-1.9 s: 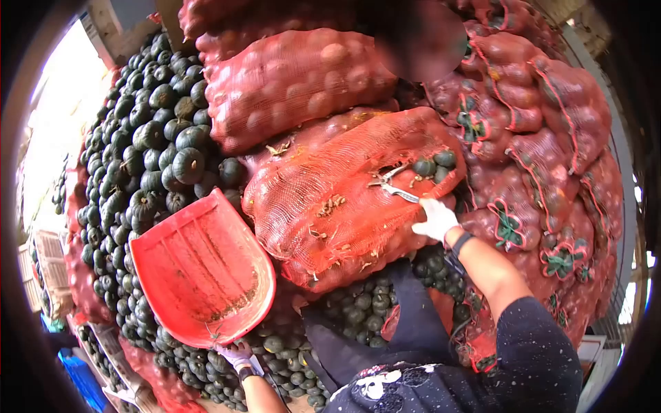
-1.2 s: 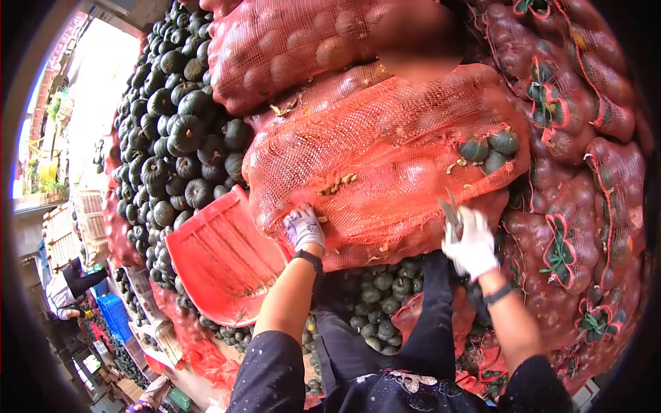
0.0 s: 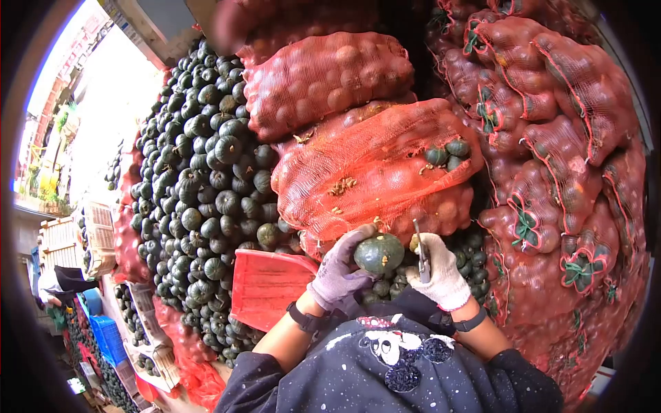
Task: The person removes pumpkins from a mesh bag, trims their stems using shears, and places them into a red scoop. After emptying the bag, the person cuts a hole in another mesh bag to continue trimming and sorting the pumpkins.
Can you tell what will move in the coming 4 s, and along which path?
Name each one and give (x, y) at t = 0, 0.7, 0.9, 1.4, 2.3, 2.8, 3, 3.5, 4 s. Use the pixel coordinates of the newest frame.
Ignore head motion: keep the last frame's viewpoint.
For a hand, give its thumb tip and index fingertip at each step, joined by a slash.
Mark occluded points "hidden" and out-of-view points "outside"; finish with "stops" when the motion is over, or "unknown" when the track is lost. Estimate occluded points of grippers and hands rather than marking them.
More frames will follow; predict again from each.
metal shears: (421, 253) (396, 271) (410, 257) (418, 267) (495, 274) (494, 264) (489, 250) (472, 241) (457, 230)
small dark green pumpkin: (378, 253) (366, 256) (362, 266) (284, 287) hidden hidden hidden hidden hidden
green pumpkin with yellow patch: (437, 156) (437, 156) (437, 156) (437, 156) (438, 155) (443, 170) (437, 180) (415, 179) (366, 241)
left hand: (378, 275)/(368, 229) (370, 273)/(364, 233) (358, 284)/(359, 231) (282, 275)/(278, 275) (452, 161)/(454, 151) (456, 173)/(453, 151) (445, 158)/(449, 160) (426, 162)/(415, 161) (369, 201)/(395, 199)
right hand: (411, 269)/(415, 237) (402, 284)/(400, 251) (400, 283)/(404, 247) (415, 284)/(422, 253) (480, 290)/(488, 279) (481, 274)/(487, 266) (476, 260)/(483, 250) (459, 255)/(468, 239) (446, 250)/(451, 230)

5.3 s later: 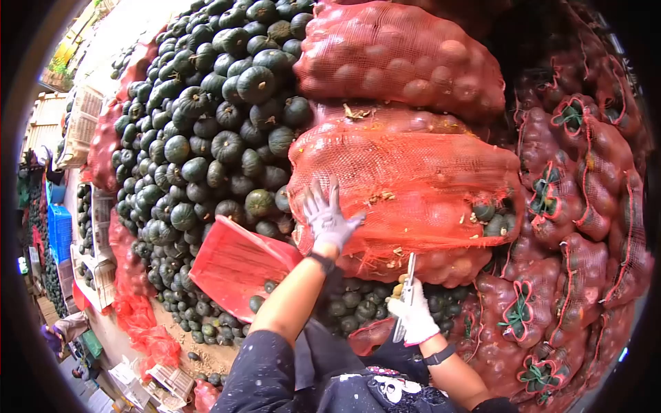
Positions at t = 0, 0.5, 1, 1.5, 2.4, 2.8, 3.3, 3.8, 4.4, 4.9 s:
metal shears: (407, 289) (460, 296) (471, 255) (444, 265) (413, 275) (433, 290) (486, 280) hidden hidden (556, 272)
torn orange-red mesh bag: (401, 191) (405, 188) (401, 206) (410, 174) (410, 203) (416, 193) (420, 177) (399, 184) (414, 193) (413, 187)
left hand: (356, 214)/(328, 178) (329, 179)/(338, 175) (338, 168)/(360, 161) (438, 100)/(445, 91) (337, 198)/(316, 173) (410, 240)/(413, 215) (389, 235)/(379, 200) (397, 240)/(388, 209) (376, 233)/(371, 233) (260, 214)/(248, 213)
right hand: (390, 304)/(402, 280) (446, 301)/(458, 287) (459, 254)/(476, 244) (460, 250)/(455, 249) (402, 281)/(421, 263) (421, 296)/(439, 280) (480, 278)/(485, 274) (505, 209)/(506, 206) (534, 229)/(530, 230) (547, 272)/(554, 255)

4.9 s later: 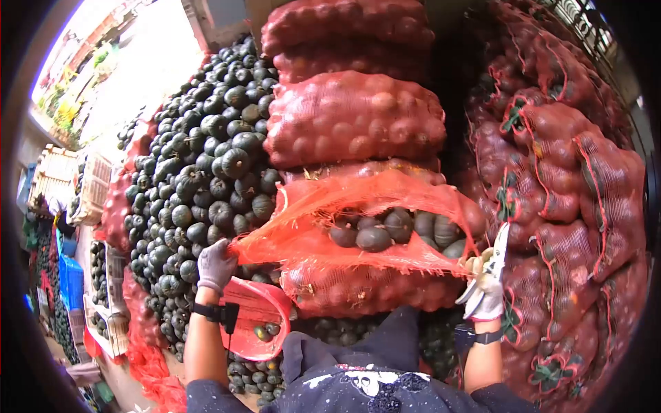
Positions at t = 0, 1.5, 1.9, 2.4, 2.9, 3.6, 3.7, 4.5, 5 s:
red plastic scoop: (254, 316) (254, 316) (254, 316) (254, 316) (254, 316) (254, 316) (254, 316) (254, 316) (231, 313)
metal shears: (492, 263) (453, 319) (461, 317) (432, 305) (443, 308) (370, 272) (372, 276) (386, 298) (381, 315)
torn orange-red mesh bag: (356, 225) (374, 236) (374, 236) (374, 236) (379, 222) stops
grey-green pumpkin: hidden (406, 267) (407, 250) (351, 297) (364, 261) (379, 217) (374, 225) (201, 275) (166, 271)
left hand: (235, 252)/(227, 251) (365, 291)/(365, 260) (341, 258)/(364, 265) (328, 277)/(339, 277) (340, 258)/(332, 241) (343, 256)/(356, 259) (346, 260)/(354, 262) (269, 311)/(271, 306) (251, 284)/(243, 287)
right hand: (478, 266)/(486, 249) (445, 324)/(450, 310) (453, 321)/(461, 305) (420, 313)/(429, 294) (432, 315)/(442, 299) (379, 282)/(382, 272) (381, 287)/(383, 274) (374, 311)/(383, 295) (372, 329)/(382, 305)

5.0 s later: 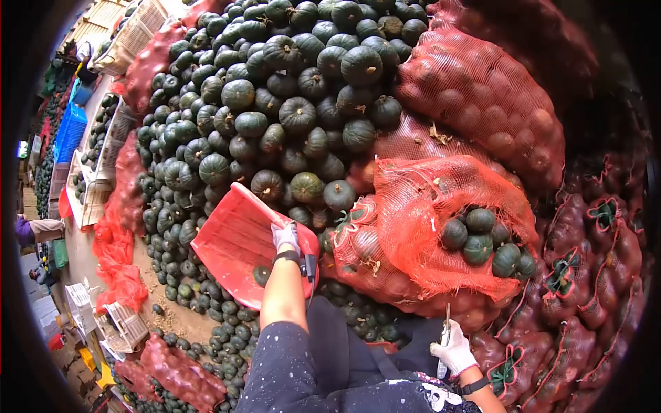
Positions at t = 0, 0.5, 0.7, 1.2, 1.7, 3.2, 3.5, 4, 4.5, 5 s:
red plastic scoop: (248, 246) (229, 245) (298, 172) (320, 164) (319, 170) (437, 186) stops
metal shears: (445, 336) (456, 338) (459, 346) hidden hidden (495, 294) (491, 233) (482, 295) (492, 323) (482, 307)
left hand: (293, 222)/(278, 220) (270, 264)/(259, 259) (367, 254)/(359, 224) (352, 256)/(354, 225) (319, 230)/(317, 226) (432, 220)/(445, 193) (443, 244)/(459, 218) (461, 267)/(465, 229) (472, 193)/(472, 194) (493, 205)/(487, 184)
right hand: (431, 348)/(449, 324) (442, 351)/(460, 326) (444, 354)/(465, 331) outside outside (484, 292)/(503, 284) (481, 254)/(492, 242) (476, 289)/(483, 285) (485, 317)/(494, 314) (475, 301)/(485, 300)

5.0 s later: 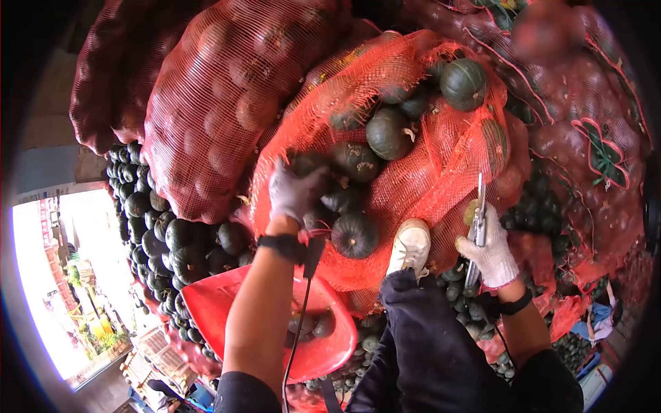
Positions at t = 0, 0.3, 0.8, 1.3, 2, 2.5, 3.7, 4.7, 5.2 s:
metal shears: (477, 225) (467, 228) (422, 253) (469, 235) (448, 226) (421, 239) (453, 218) (533, 202) (452, 236)
olive green pumpkin: (308, 168) (344, 231) (393, 246) (317, 310) stops
dark ribbed pumpkin: hidden hidden hidden hidden (315, 229) (336, 243) (375, 292) hidden hidden
round dark green pumpkin: (355, 234) (355, 234) (355, 234) (355, 234) (355, 234) (355, 234) (355, 234) (481, 253) hidden
dark green pumpkin with curved stem: (344, 196) (344, 196) (344, 196) (344, 196) (344, 196) (344, 196) (344, 196) (347, 193) (372, 257)
left hand: (326, 164)/(301, 157) (301, 213)/(338, 198) (353, 245)/(394, 224) (328, 263)/(310, 235) (295, 226)/(274, 208) (284, 240)/(337, 210) (335, 286)/(378, 260) (349, 208)/(343, 178) (322, 250)/(376, 228)
right hand: (459, 240)/(474, 208) (451, 245)/(464, 214) (440, 275)/(437, 251) (456, 262)/(470, 226) (433, 256)/(447, 218) (413, 256)/(414, 230) (439, 238)/(454, 213) (512, 210)/(528, 181) (444, 256)/(445, 225)

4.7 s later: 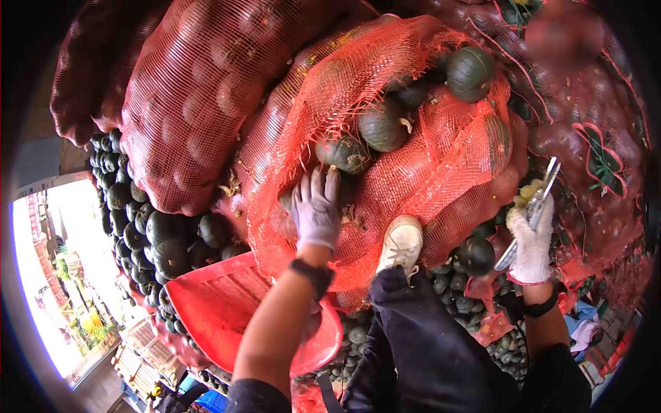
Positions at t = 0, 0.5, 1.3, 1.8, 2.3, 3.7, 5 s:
metal shears: (534, 206) (450, 239) (467, 273) (431, 272) (534, 229) (524, 216) (512, 207)
dark green pumpkin with curved stem: (336, 186) (363, 260) (274, 317) hidden hidden hidden hidden
mottled green pumpkin: (343, 152) (343, 152) (343, 152) (342, 148) (482, 248) hidden hidden
dark green pumpkin with pale stem: (384, 125) (384, 125) (384, 125) (384, 125) (384, 124) (460, 269) hidden
left hand: (337, 202)/(331, 169) (308, 254)/(367, 227) (257, 309)/(267, 296) (347, 132)/(311, 143) (396, 138)/(375, 126) (403, 122)/(375, 76) (416, 95)/(383, 83)
right hand: (512, 213)/(530, 184) (440, 261)/(443, 228) (465, 291)/(476, 262) (440, 278)/(439, 261) (517, 232)/(538, 205) (509, 222)/(525, 197) (494, 225)/(515, 185)

